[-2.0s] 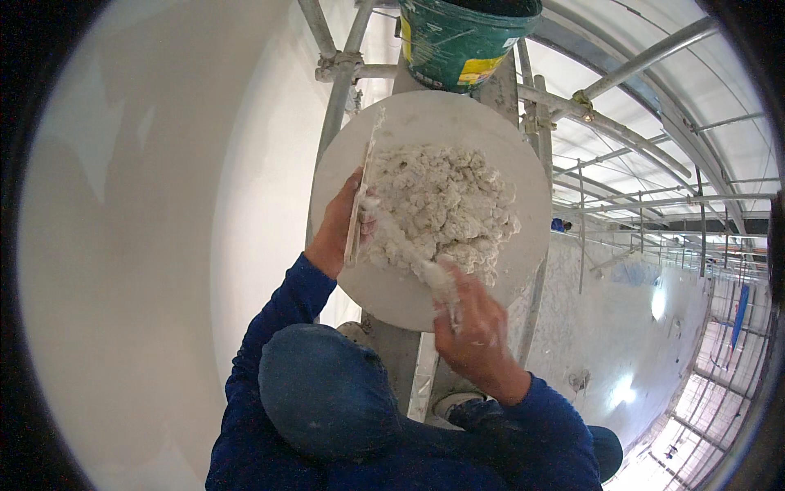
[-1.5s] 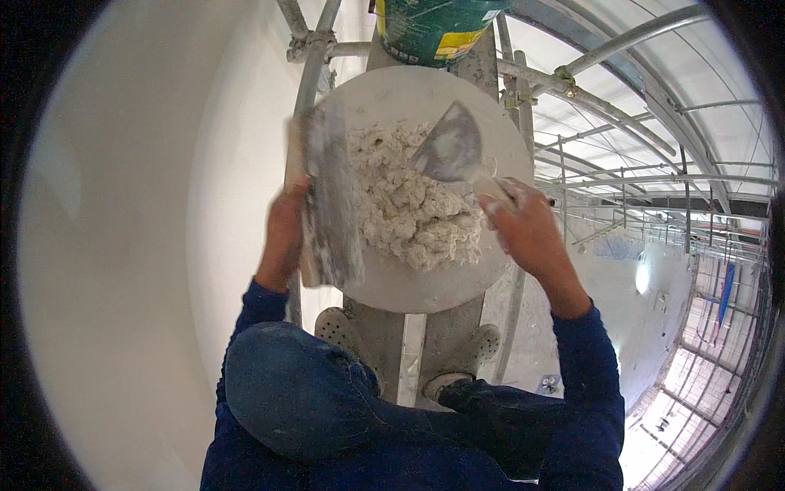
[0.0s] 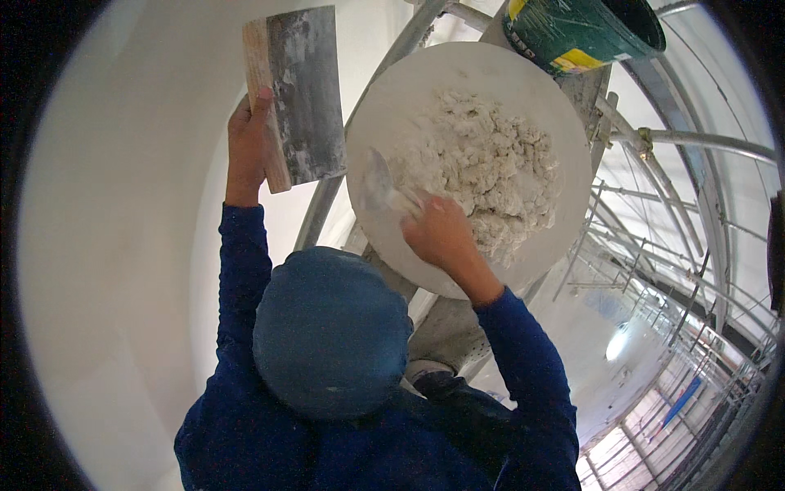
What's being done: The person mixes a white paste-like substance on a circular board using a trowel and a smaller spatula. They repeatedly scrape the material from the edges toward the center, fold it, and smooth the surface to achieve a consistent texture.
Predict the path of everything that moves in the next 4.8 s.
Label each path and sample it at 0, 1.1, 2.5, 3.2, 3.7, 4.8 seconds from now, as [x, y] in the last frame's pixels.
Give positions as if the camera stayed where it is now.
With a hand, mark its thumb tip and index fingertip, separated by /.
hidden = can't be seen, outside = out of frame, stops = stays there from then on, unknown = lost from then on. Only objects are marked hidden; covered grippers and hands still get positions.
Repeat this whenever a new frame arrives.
wide steel scraper with wooden grip: [297, 98] [299, 108] [394, 104] [411, 102] stops
small putty knife: [388, 188] [430, 73] [576, 198] [536, 271] stops
green bucket with yellow label: [579, 27] [579, 27] [579, 27] [579, 27] [607, 17] [612, 28]
mound of white paste: [485, 169] [459, 179] [491, 185] stops
left hand: [270, 88]/[276, 94] [273, 102]/[283, 108] [389, 86]/[372, 89] [461, 7]/[447, 11] outside [554, 57]/[525, 36]
right hand: [404, 217]/[412, 195] [440, 77]/[445, 70] [605, 242]/[596, 225] [549, 292]/[532, 294] [556, 305]/[546, 308] [556, 50]/[546, 35]

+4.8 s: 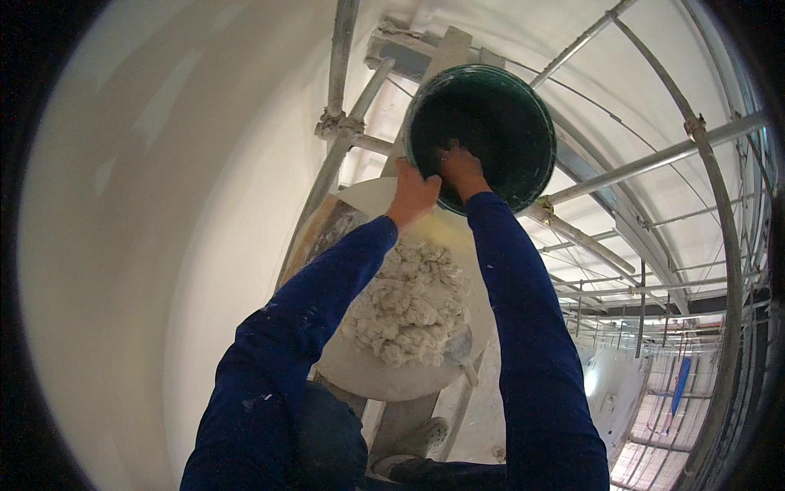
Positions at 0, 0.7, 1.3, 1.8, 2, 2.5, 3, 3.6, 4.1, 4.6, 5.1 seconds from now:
clear plastic scoop cup: hidden [464, 135] [571, 239] [476, 357] [437, 381] [428, 356] [451, 362] [422, 338] [451, 355] [432, 393] [454, 381]
green bucket with yellow label: [480, 140] [497, 139] [485, 123] [462, 158] stops
left hand: [437, 177]/[413, 162] [457, 167]/[440, 148] [458, 92]/[442, 104] [459, 115]/[443, 124] [373, 139]/[369, 123] [312, 164]/[300, 158] [339, 166]/[325, 160] [333, 170]/[321, 161] [341, 173]/[330, 167] [324, 168]/[313, 164] [325, 171]/[316, 165]
right hand: [443, 162]/[433, 149] [483, 132]/[486, 129] [610, 244]/[613, 238] [501, 365]/[506, 356] [460, 376]/[463, 371] [447, 348]/[449, 341] [468, 353]/[470, 348] [436, 327]/[439, 312] [468, 348]/[474, 340] [442, 386]/[447, 382] [468, 379]/[471, 373]

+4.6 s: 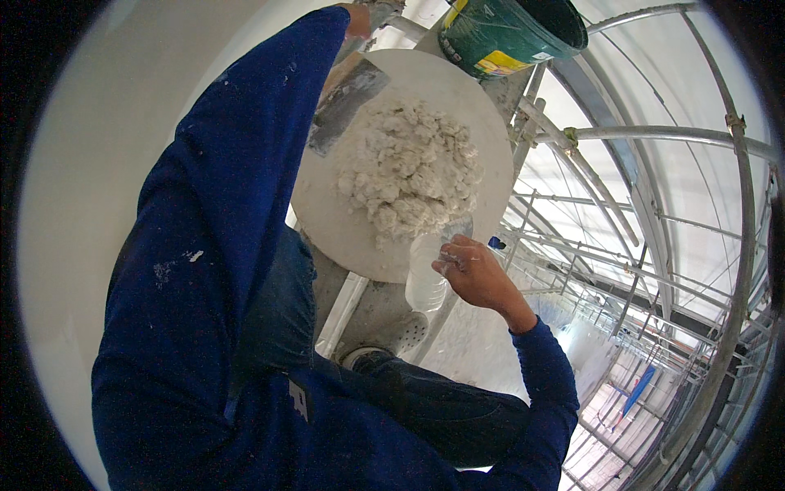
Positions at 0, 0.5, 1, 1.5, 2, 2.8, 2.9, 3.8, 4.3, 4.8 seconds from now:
small putty knife: [459, 233] [459, 233] [459, 233] [459, 233] [459, 233] [459, 233] [459, 233] [459, 233] [459, 233] [476, 261]
clear plastic scoop cup: [427, 271] [452, 265] [420, 244] [410, 223] [445, 223] [450, 223] [437, 217] [597, 23] hidden hidden
left hand: [363, 36]/[352, 33] [363, 39]/[354, 34] [351, 38]/[348, 31] [321, 28]/[322, 19] [373, 38]/[359, 38] [386, 47]/[380, 45] [384, 47]/[378, 43] [379, 60]/[384, 60] [336, 55]/[329, 56] [352, 59]/[342, 62]
right hand: [440, 265]/[446, 262] [468, 265]/[473, 261] [427, 230]/[435, 224] [421, 214]/[428, 208] [457, 206]/[461, 206] [452, 199]/[460, 198] [439, 197]/[450, 196] [622, 33]/[628, 37] [463, 281]/[479, 268] [462, 288]/[461, 295]

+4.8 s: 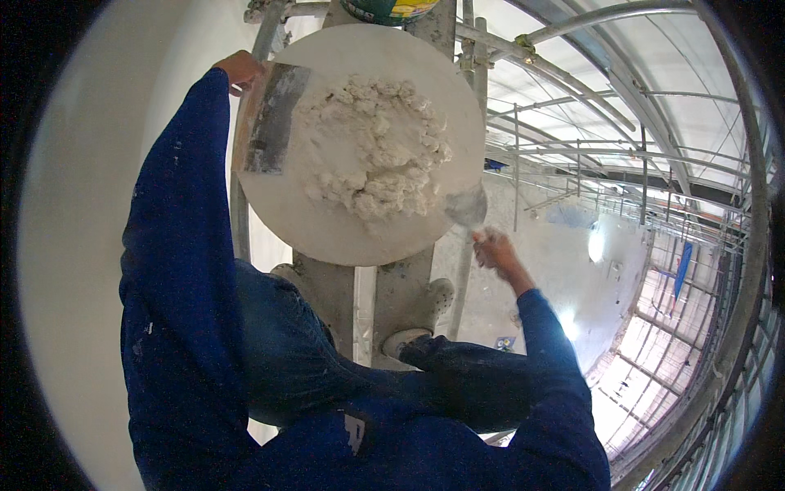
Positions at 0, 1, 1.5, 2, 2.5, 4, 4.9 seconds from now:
wide steel scraper with wooden grip: [271, 118] [271, 118] [271, 118] [271, 118] [271, 118] [255, 118] [240, 16]
small putty knife: [470, 214] [389, 136] [479, 159] [420, 92] [358, 138] [300, 162] [277, 201]
mound of white paste: [375, 147] [363, 141] [375, 147] [374, 142] [354, 145] [363, 145] [361, 147]
left hand: [265, 69]/[259, 76] [268, 59]/[272, 55] [284, 64]/[284, 64] [262, 57]/[256, 59] [265, 55]/[261, 52] [242, 111]/[245, 109] [244, 2]/[233, 6]
right hand: [471, 239]/[473, 246] [387, 165]/[395, 162] [517, 193]/[507, 202] [444, 103]/[456, 96] [395, 186]/[395, 175] [287, 185]/[286, 185] [254, 245]/[250, 243]

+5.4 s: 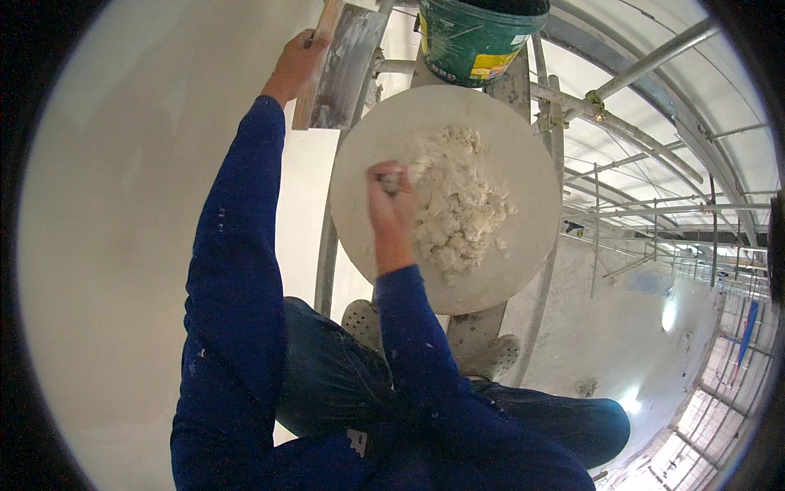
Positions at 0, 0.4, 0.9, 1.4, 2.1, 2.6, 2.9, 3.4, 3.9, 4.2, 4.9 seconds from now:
wide steel scraper with wooden grip: [340, 66] [387, 84] [411, 103] [421, 99] [385, 100] [387, 101] [372, 104] [383, 97] [390, 101] [385, 106] [367, 100]
small putty knife: [402, 172] [493, 200] [472, 319] [493, 263] [492, 185] [521, 204] [534, 277] [509, 194] [476, 220] [504, 216] [481, 221]
mound of white paste: [454, 200] [467, 200] [468, 201] [488, 199] [459, 183] [469, 192] [462, 189] [463, 188] [464, 190] [465, 192] [447, 188]
left hand: [334, 36]/[328, 40] [395, 53]/[385, 51] [416, 57]/[411, 66] [409, 61]/[405, 60] [392, 69]/[382, 65] [383, 62]/[374, 61] [368, 69]/[362, 72] [383, 64]/[376, 68] [383, 68]/[375, 68] [376, 70]/[369, 71] [359, 65]/[353, 66]
right hand: [410, 166]/[404, 166] [511, 236]/[509, 234] [475, 347]/[468, 353] [482, 284]/[480, 286] [490, 213]/[495, 210] [540, 238]/[544, 235] [559, 299]/[549, 306] [531, 213]/[532, 220] [477, 251]/[482, 240] [522, 239]/[532, 232] [499, 230]/[498, 233]

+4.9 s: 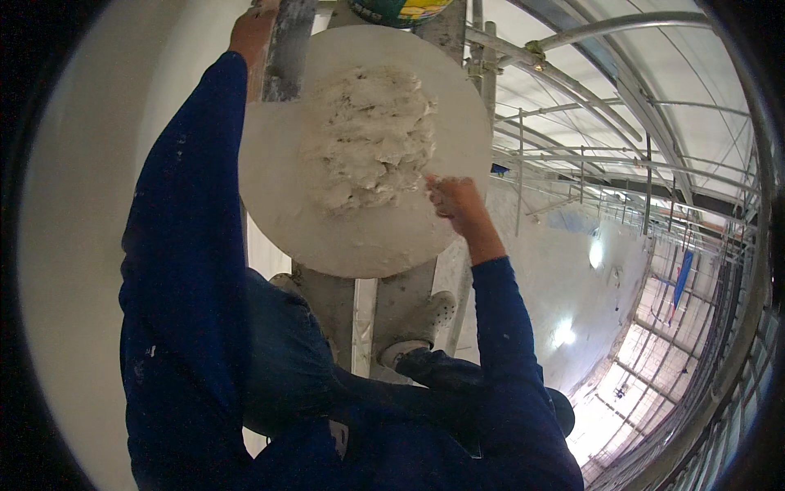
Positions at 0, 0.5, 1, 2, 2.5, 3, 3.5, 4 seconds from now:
wide steel scraper with wooden grip: [282, 47] [309, 46] [303, 59] [299, 43] [302, 29] [178, 189] [176, 287] [160, 272]
small putty knife: [411, 176] [403, 182] [370, 272] [406, 201] [481, 162] [476, 126] [413, 122] [397, 27]
mound of white paste: [372, 139] [387, 143] [384, 141] [383, 128] [389, 135] [389, 135] [374, 135] [379, 141]
left hand: [278, 10]/[271, 12] [291, 4]/[293, 10] [289, 7]/[292, 9] [292, 10]/[286, 15] outside [143, 156]/[147, 162] [139, 278]/[138, 275] [125, 272]/[124, 266]
right hand: [432, 185]/[431, 188] [416, 221]/[420, 209] [360, 313]/[360, 308] [423, 244]/[418, 242] [502, 168]/[488, 173] [498, 144]/[500, 143] [436, 150]/[437, 142] [439, 23]/[441, 14]

